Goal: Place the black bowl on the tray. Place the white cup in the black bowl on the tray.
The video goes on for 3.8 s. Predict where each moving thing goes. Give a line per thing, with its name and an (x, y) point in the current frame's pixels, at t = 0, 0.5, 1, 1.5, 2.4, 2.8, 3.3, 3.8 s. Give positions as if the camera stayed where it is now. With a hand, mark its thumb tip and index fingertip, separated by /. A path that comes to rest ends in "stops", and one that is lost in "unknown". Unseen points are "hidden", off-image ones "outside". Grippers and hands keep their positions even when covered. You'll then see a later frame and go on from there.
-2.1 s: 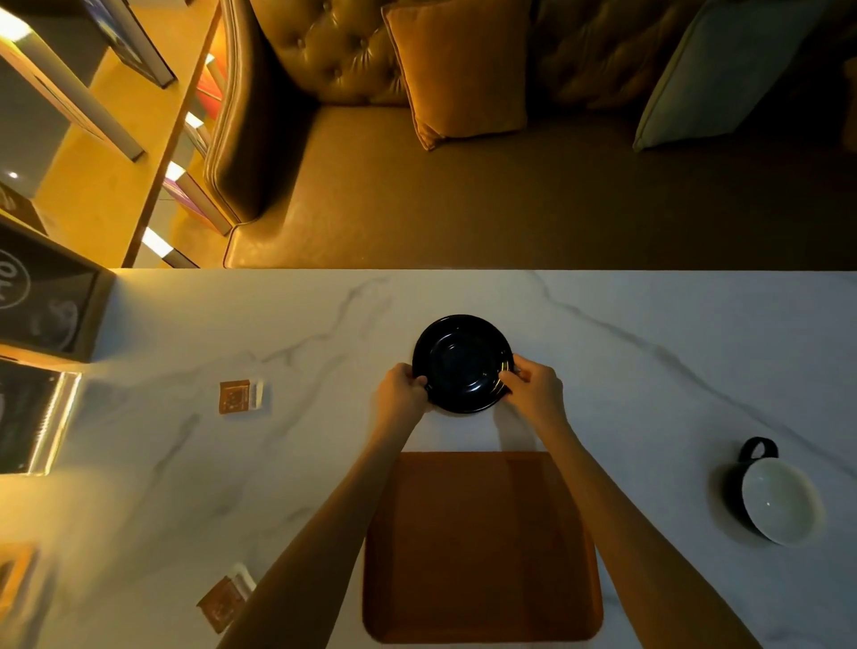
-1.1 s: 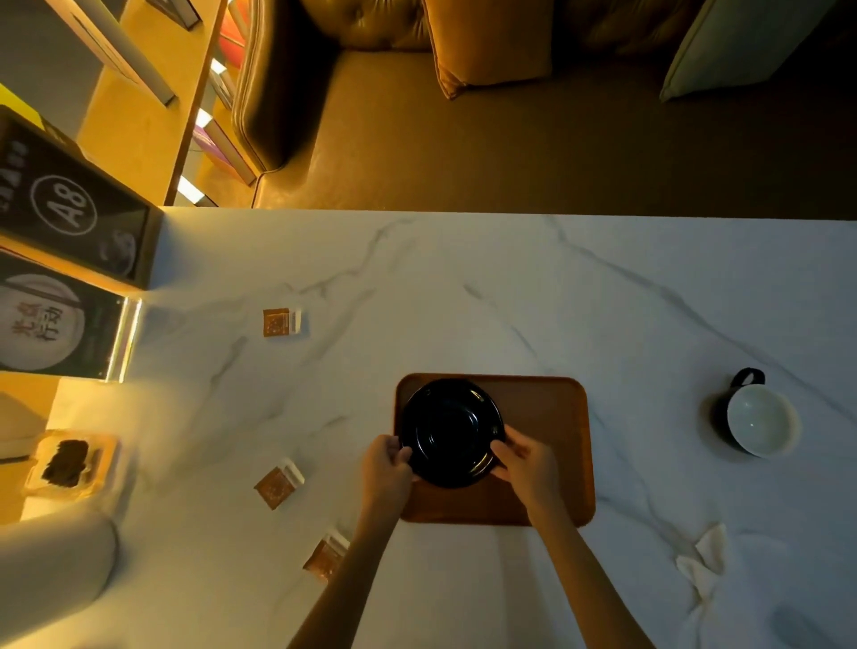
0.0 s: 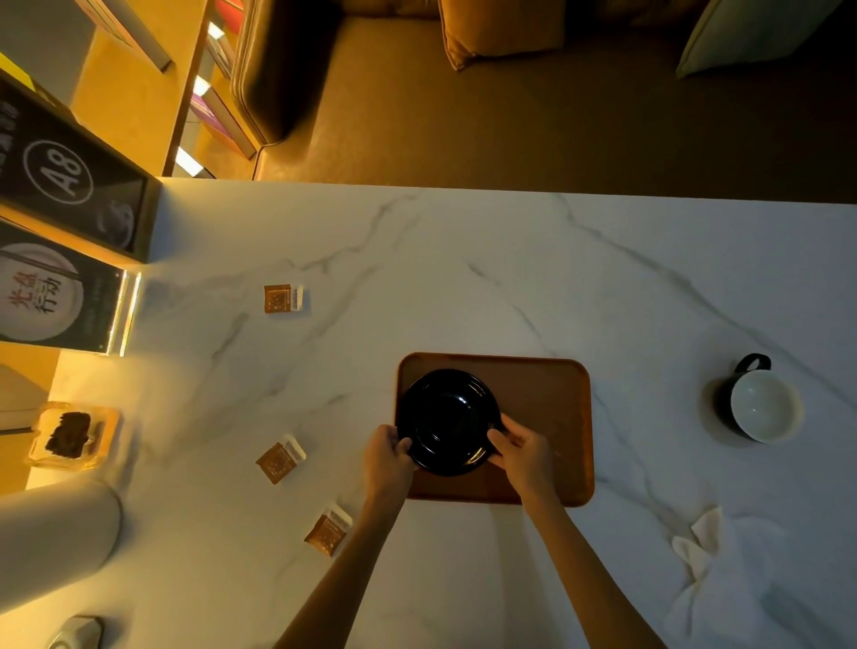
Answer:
white cup with black exterior and handle: (762, 405) (762, 405) (762, 405) (762, 405) (753, 404) (756, 406) (686, 440) (541, 604)
left hand: (405, 441)/(408, 438) (405, 435)/(394, 442) (441, 485)/(433, 485) (659, 454)/(632, 418) (740, 406)/(720, 383) (740, 410)/(731, 393) (665, 450)/(644, 418) (508, 609)/(495, 547)
right hand: (490, 437)/(498, 416) (490, 434)/(494, 419) (578, 490)/(575, 472) (787, 489)/(778, 478) (799, 409)/(786, 391) (800, 409)/(785, 393) (740, 440)/(724, 412) (596, 629)/(584, 593)

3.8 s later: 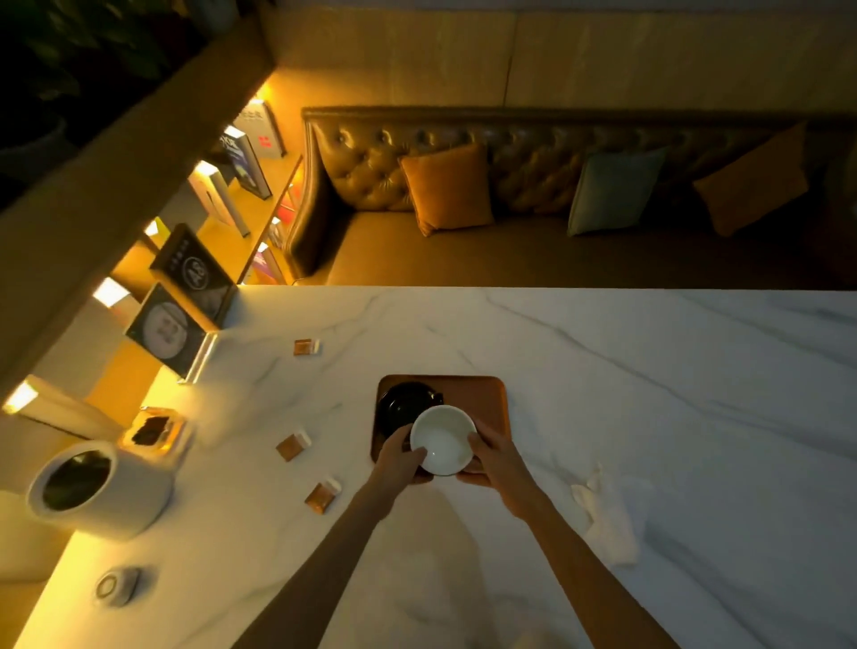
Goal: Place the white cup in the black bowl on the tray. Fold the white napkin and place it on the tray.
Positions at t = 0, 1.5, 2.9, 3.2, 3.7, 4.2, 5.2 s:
white cup with black exterior and handle: (443, 439) (414, 408) stops
left hand: (427, 449)/(422, 426) (395, 410)/(394, 402) (393, 415)/(392, 406) (392, 415)/(392, 407) (392, 414)/(389, 406) (384, 410)/(385, 406) (578, 518)/(576, 523)
right hand: (465, 432)/(459, 416) (429, 409)/(428, 396) (429, 408)/(431, 404) (429, 409)/(431, 405) (429, 409)/(431, 406) (458, 410)/(456, 415) (632, 520)/(636, 511)

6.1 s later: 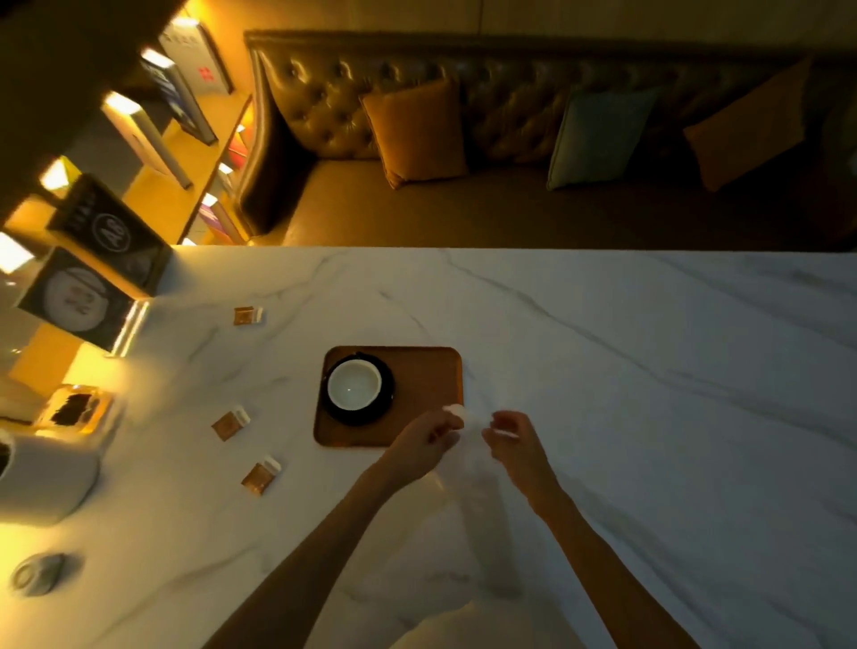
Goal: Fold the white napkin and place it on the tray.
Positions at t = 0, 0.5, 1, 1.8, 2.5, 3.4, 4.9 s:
white cloth napkin: (469, 448) (295, 497) (139, 446) (77, 422) outside outside (100, 307)
left hand: (455, 433)/(456, 429) (301, 477)/(296, 467) (53, 389)/(99, 392) outside/(24, 388) outside outside outside/(34, 333)
right hand: (484, 432)/(493, 419) (319, 436)/(324, 435) (198, 435)/(228, 419) (73, 419)/(27, 388) outside outside outside

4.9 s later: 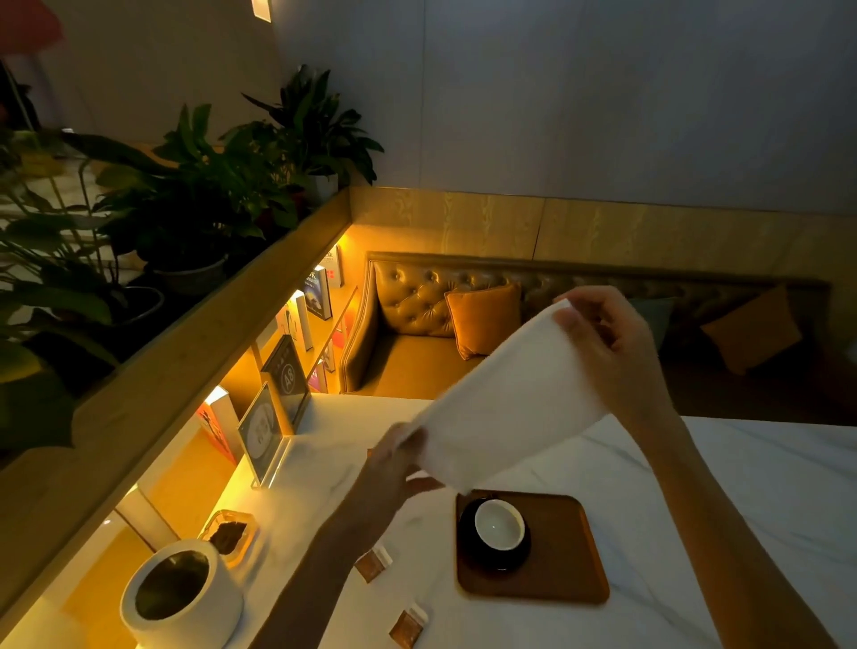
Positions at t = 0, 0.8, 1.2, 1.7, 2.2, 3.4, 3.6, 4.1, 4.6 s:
white cloth napkin: (516, 401) (526, 416) (516, 415) (520, 427) (537, 436) (494, 417) (488, 431) (474, 438) (469, 456)
left hand: (433, 426)/(437, 421) (442, 471)/(449, 434) (418, 505)/(434, 478) (445, 519)/(448, 491) (477, 457)/(474, 449) (386, 370)/(392, 374) (387, 385)/(393, 390) (476, 433)/(468, 421) (464, 441)/(453, 428)
right hand: (561, 319)/(561, 300) (599, 329)/(605, 314) (579, 331)/(583, 316) (565, 335)/(564, 318) (574, 351)/(572, 332) (600, 370)/(610, 368) (583, 384)/(590, 380) (484, 426)/(487, 415) (474, 437)/(478, 430)

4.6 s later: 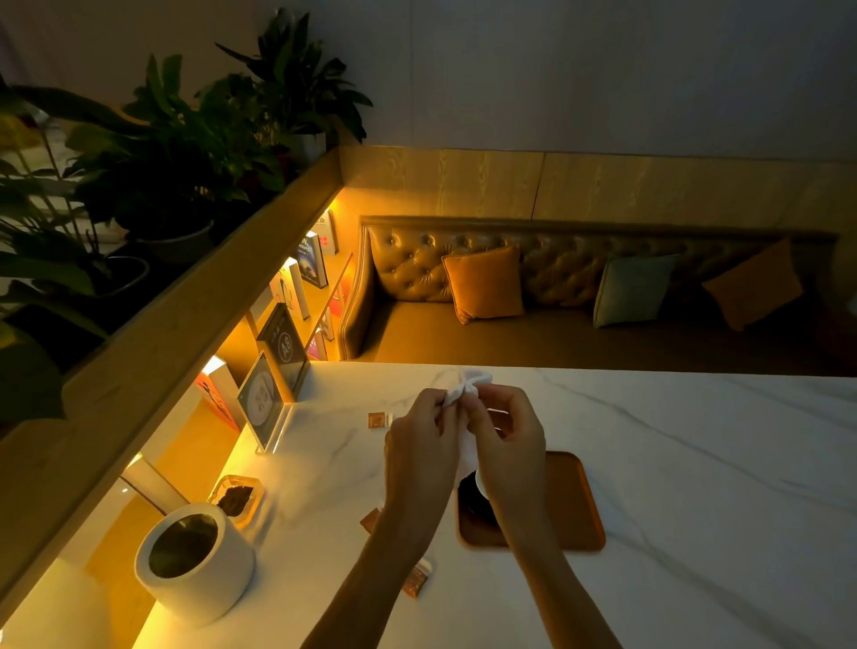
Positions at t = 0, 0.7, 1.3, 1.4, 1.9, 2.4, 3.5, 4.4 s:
white cloth napkin: (466, 415) (460, 413) (445, 418) (434, 430) (442, 443) (450, 448) (468, 426) (465, 426)
left hand: (461, 401)/(449, 388) (451, 396)/(451, 386) (426, 396)/(416, 365) (413, 388)/(417, 380) (382, 388)/(411, 400) (418, 435)/(418, 416) (395, 412)/(438, 404) (416, 454)/(430, 405)
right hand: (471, 396)/(475, 389) (464, 403)/(467, 392) (445, 390)/(448, 373) (455, 380)/(445, 368) (470, 394)/(470, 375) (479, 430)/(485, 393) (517, 402)/(516, 392) (503, 445)/(493, 391)

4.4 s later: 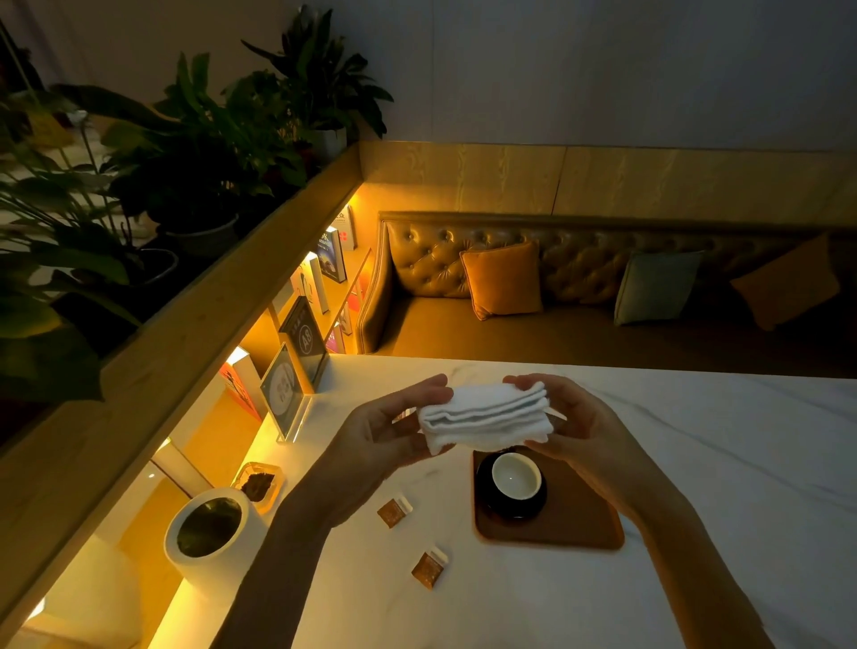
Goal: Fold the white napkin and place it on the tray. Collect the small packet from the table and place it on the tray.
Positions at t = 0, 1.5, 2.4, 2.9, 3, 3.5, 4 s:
white cloth napkin: (486, 416) (600, 514) (586, 512) (580, 520) stops
left hand: (438, 442)/(451, 394) (571, 490)/(574, 494) (573, 545)/(579, 500) (583, 568)/(566, 512) (587, 571)/(566, 514) (593, 556)/(572, 509) (532, 601)/(497, 563)
right hand: (524, 436)/(515, 383) (624, 502)/(622, 507) (607, 518)/(604, 495) (601, 540)/(602, 514) (600, 542)/(602, 517) (599, 526)/(606, 502) (601, 595)/(605, 552)

